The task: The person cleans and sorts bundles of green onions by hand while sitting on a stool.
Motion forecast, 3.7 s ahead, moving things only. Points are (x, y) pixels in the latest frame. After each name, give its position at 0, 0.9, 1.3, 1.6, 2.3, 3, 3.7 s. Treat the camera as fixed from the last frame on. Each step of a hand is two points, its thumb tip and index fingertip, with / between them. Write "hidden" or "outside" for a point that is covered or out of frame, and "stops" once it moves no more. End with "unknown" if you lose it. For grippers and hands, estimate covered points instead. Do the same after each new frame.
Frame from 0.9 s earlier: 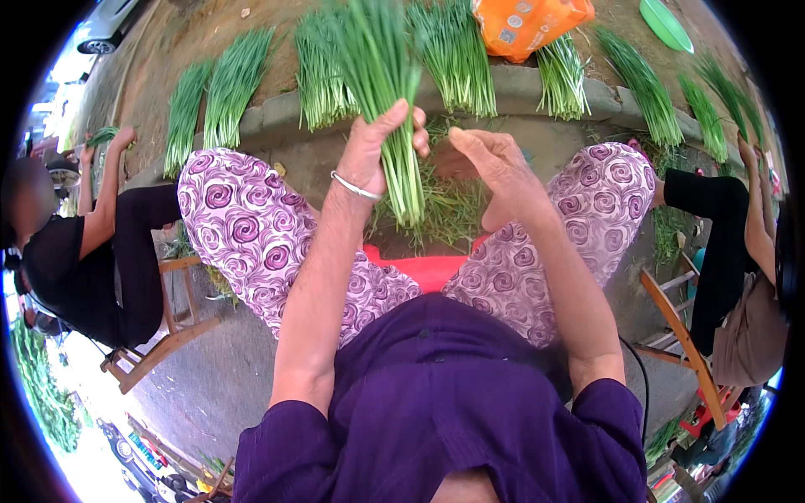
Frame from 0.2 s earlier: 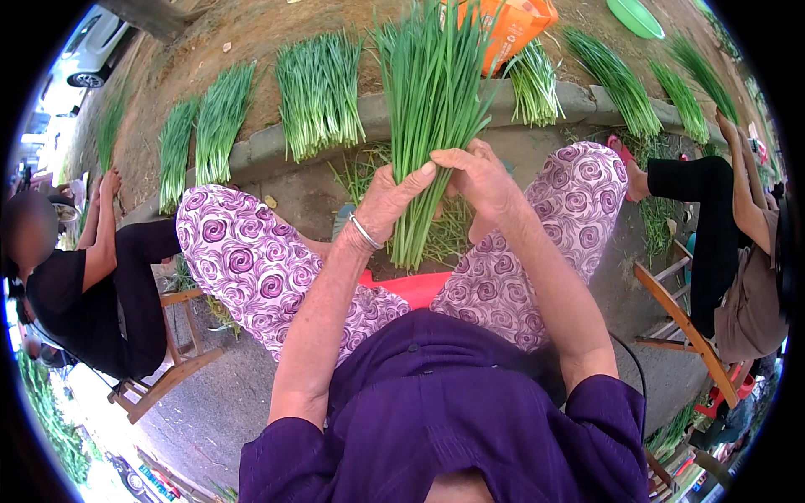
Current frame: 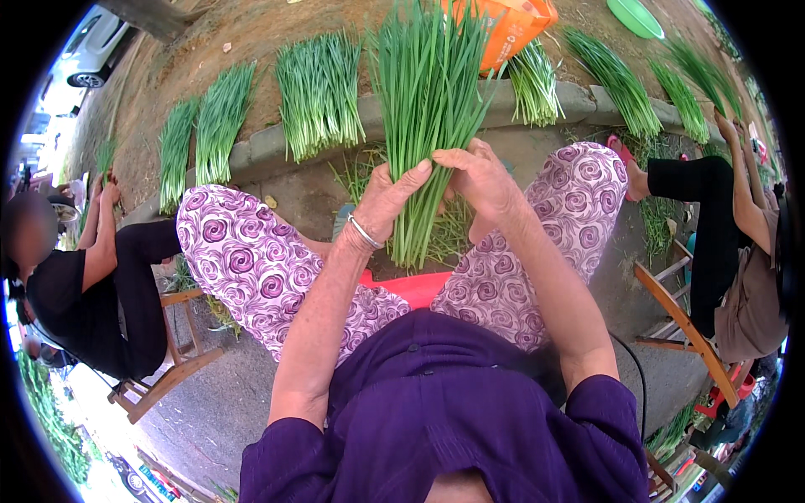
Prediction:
bunch of green onions: (424, 132) (426, 128) (414, 132) (425, 131) (419, 138) (415, 143) (403, 135)
left hand: (431, 165)/(443, 170) (430, 178)/(428, 184) (429, 172)/(427, 182) (436, 182)/(432, 192) (434, 177)/(435, 183) (427, 172)/(432, 178) (422, 169)/(421, 174)
right hand: (439, 152)/(428, 154) (476, 121)/(469, 113) (486, 111)/(472, 102) (468, 118)/(455, 109) (470, 125)/(456, 111) (477, 118)/(474, 115) (440, 146)/(439, 153)

